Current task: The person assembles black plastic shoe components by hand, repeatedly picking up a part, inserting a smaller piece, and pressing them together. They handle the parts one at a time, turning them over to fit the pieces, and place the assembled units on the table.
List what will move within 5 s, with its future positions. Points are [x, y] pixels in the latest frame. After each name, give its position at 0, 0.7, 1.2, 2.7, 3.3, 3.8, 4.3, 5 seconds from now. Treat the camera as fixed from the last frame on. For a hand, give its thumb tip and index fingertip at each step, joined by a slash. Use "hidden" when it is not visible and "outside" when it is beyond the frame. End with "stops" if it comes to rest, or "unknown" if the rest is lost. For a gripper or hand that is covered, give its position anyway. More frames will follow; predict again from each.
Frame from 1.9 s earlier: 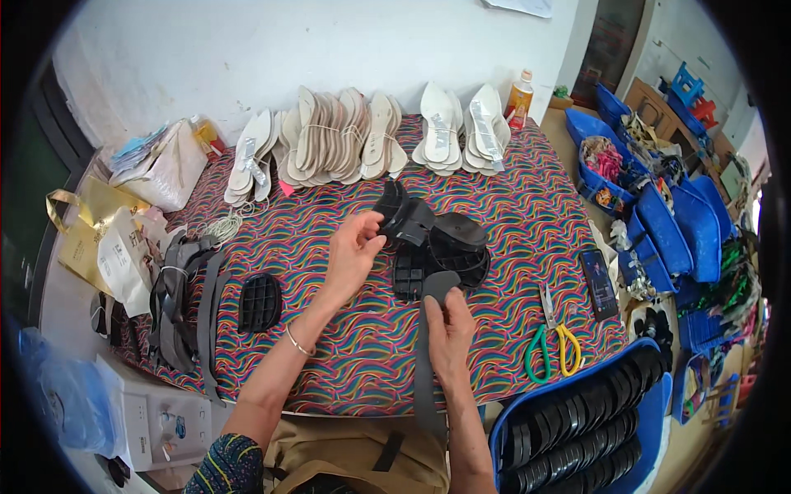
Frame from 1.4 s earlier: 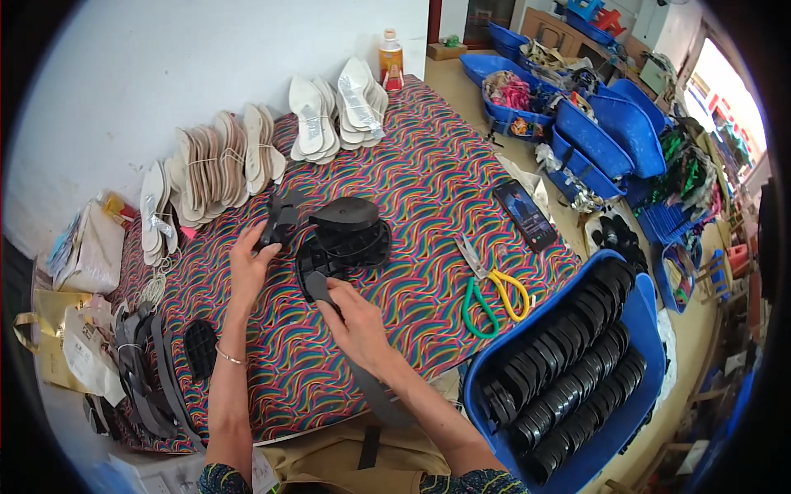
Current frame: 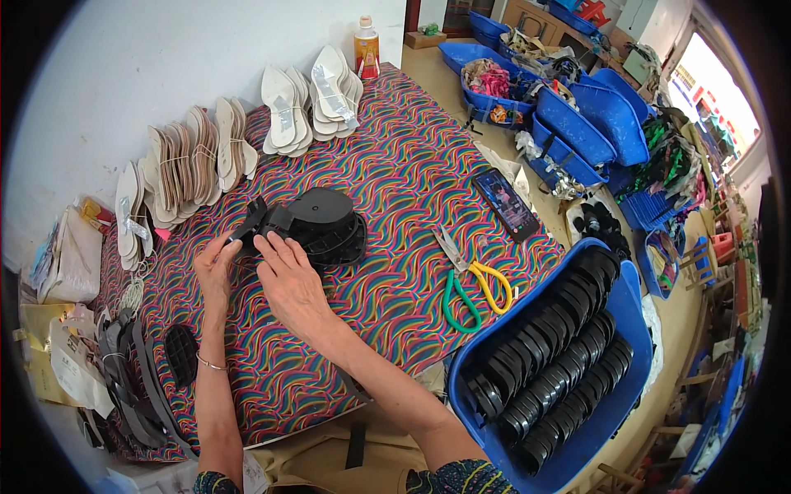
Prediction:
dark grey strip: [342, 374] [330, 358] [308, 306] [350, 339] [350, 340] [351, 344] [356, 351] [349, 352]
black plastic heel block: [247, 227] [201, 285] [278, 364] [298, 369] [300, 366] [283, 360] [278, 359] [296, 356]
black plastic heel block: [277, 222] [262, 248] [269, 246] stops
left hand: [233, 242]/[233, 232] [181, 299]/[180, 287] [316, 397]/[302, 375] [304, 343]/[309, 337] [310, 343]/[313, 328] [296, 329]/[301, 319] [294, 326]/[299, 320] [289, 336]/[284, 325]
right hand: [269, 280]/[268, 270] [267, 273]/[269, 263] [301, 256]/[290, 241] [350, 345]/[341, 328] [350, 345]/[339, 324] [360, 366]/[343, 344] [363, 379]/[351, 359] [357, 382]/[350, 350]

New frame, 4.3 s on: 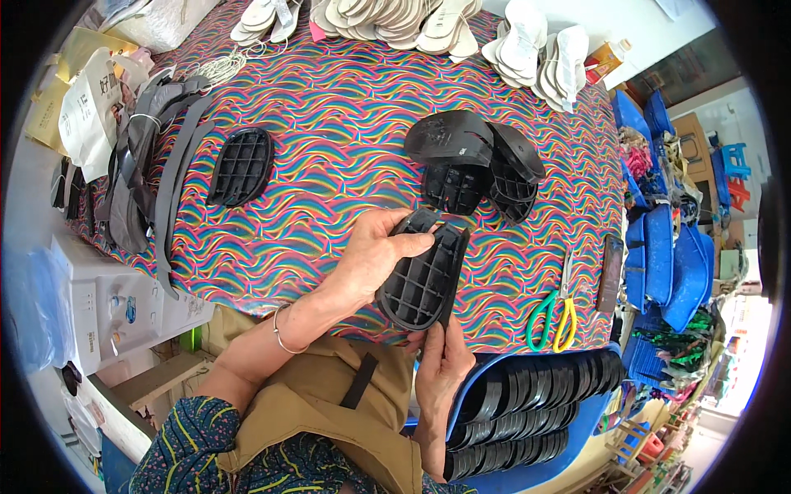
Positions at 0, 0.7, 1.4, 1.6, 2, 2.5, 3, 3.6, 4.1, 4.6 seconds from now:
dark grey strip: [449, 296] [446, 294] [424, 312] [411, 319] [411, 320] [422, 339] [422, 343] [415, 336] [411, 324] [424, 325]
black plastic heel block: [420, 272] [425, 279] [402, 305] [392, 306] [389, 305] [398, 314] [400, 308] [396, 306] [413, 310] [411, 325]
left hand: [431, 238]/[437, 234] [425, 246]/[422, 229] [398, 298]/[385, 284] [391, 315]/[392, 283] [402, 320]/[420, 277] [397, 334]/[418, 301] [396, 331]/[410, 297] [392, 341]/[405, 300] [399, 328]/[424, 288] [381, 330]/[451, 316]
right hand: [433, 326]/[437, 301] [431, 327]/[447, 293] [440, 325]/[450, 300] [433, 334]/[440, 308] [430, 334]/[441, 305] [435, 353]/[426, 358] [437, 357]/[440, 353] [431, 332]/[428, 333] [425, 323]/[419, 325] [427, 320]/[421, 321]

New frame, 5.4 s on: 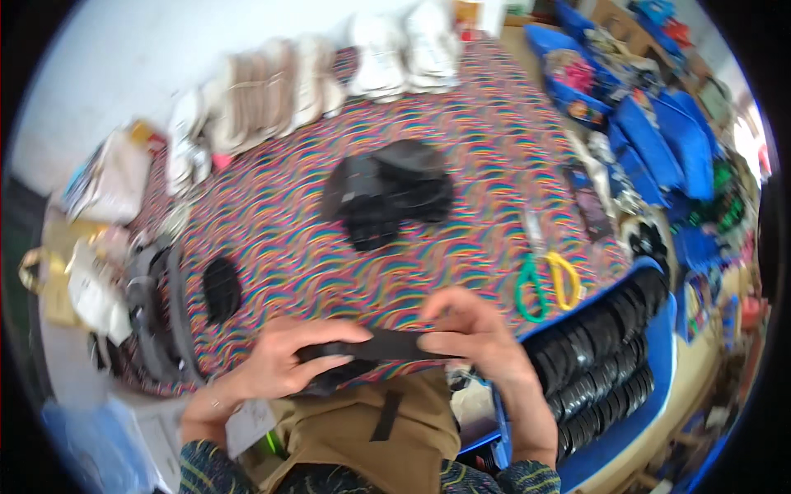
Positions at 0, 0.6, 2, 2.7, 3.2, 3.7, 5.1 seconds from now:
dark grey strip: [393, 345] [364, 336] [371, 313] [377, 319] [376, 314] [378, 321] [382, 309]
black plastic heel block: [340, 366] [330, 371] [346, 356] [352, 357] [355, 353] [356, 348] [377, 354]
left hand: [349, 359]/[362, 334] [334, 354]/[330, 319] [340, 330]/[324, 293] [342, 330]/[329, 291] [347, 321]/[338, 286] [348, 316]/[351, 296] [373, 334]/[356, 299]
right hand: [424, 341]/[426, 320] [434, 371]/[440, 357] [397, 371]/[407, 365] [411, 378]/[420, 370] [400, 374]/[410, 366] [400, 367]/[409, 351] [410, 343]/[413, 321]

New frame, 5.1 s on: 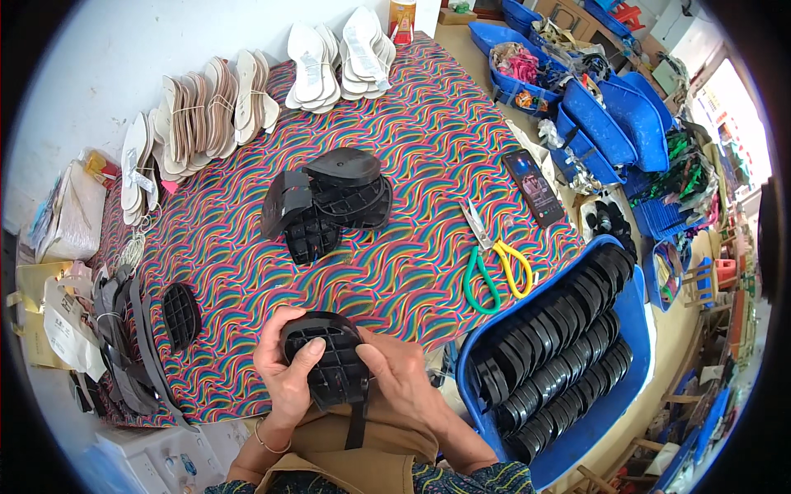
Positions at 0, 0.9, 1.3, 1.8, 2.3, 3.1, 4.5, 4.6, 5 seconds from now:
dark grey strip: [326, 317] [341, 323] [335, 343] [331, 330] [322, 325] [338, 336] [335, 321] [334, 323] [341, 321]
black plastic heel block: [329, 362] [343, 366] [346, 382] [329, 378] [329, 372] [337, 383] [334, 351] [332, 353] [340, 327]
left hand: [321, 343]/[300, 311] [352, 354]/[343, 307] [360, 369]/[359, 305] [347, 362]/[338, 310] [343, 366]/[338, 302] [335, 358]/[341, 308] [313, 340]/[319, 319] [314, 342]/[317, 316] [309, 327]/[319, 300]
right hand: [359, 348]/[359, 326] [369, 336]/[362, 322] [344, 345]/[339, 332] [353, 342]/[351, 320] [343, 337]/[341, 315] [332, 343]/[335, 327] [340, 329]/[349, 315] [339, 332]/[349, 316] [354, 338]/[374, 286]

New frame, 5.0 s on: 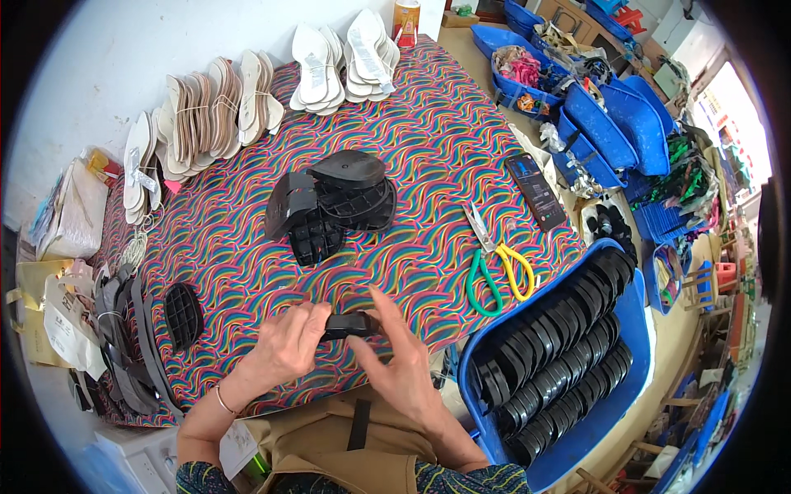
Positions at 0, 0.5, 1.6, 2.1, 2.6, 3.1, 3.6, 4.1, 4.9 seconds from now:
dark grey strip: [346, 322] [346, 333] [342, 340] [335, 331] [345, 323] [346, 309] [345, 309] [345, 305] [342, 315]
left hand: [313, 328]/[324, 302] [321, 342]/[336, 309] [329, 344]/[320, 315] [337, 336]/[313, 298] [339, 332]/[335, 315] [347, 321]/[340, 301] [345, 318]/[338, 300] [345, 312]/[336, 298] [331, 320]/[320, 311]
right hand: [358, 340]/[379, 288] [354, 347]/[351, 310] [344, 353]/[333, 313] [355, 345]/[350, 321] [351, 337]/[353, 312] [356, 321]/[358, 298] [356, 319]/[359, 300] [355, 316]/[363, 296] [352, 328]/[358, 305]

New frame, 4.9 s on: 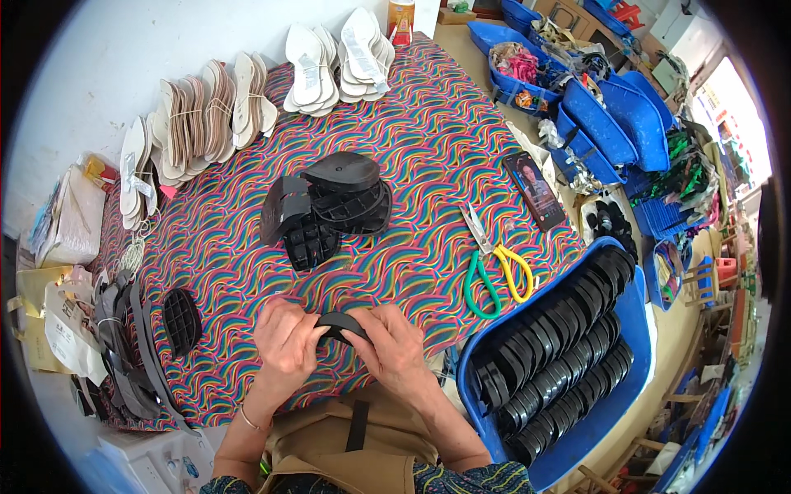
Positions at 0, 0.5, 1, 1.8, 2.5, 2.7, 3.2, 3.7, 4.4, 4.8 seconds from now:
dark grey strip: [339, 320] [337, 321] [363, 339] [348, 307] [360, 316] [349, 321] stops
black plastic heel block: [337, 329] [336, 330] [387, 319] [351, 312] [361, 321] [351, 326] stops
left hand: [327, 325]/[317, 316] [312, 329]/[313, 316] [340, 320]/[323, 281] [335, 324]/[343, 281] [347, 328]/[353, 306] [340, 331]/[345, 310] [343, 329]/[355, 308] [345, 330]/[355, 307] [335, 331]/[360, 312] [337, 332]/[354, 308]
right hand: [349, 333]/[354, 310] [349, 334]/[356, 310] [421, 306]/[410, 293] [366, 322]/[361, 302] [368, 321]/[378, 310] [363, 326]/[376, 321] [358, 329]/[377, 332] [356, 328]/[374, 330] [357, 331]/[376, 331] [363, 326]/[370, 310]

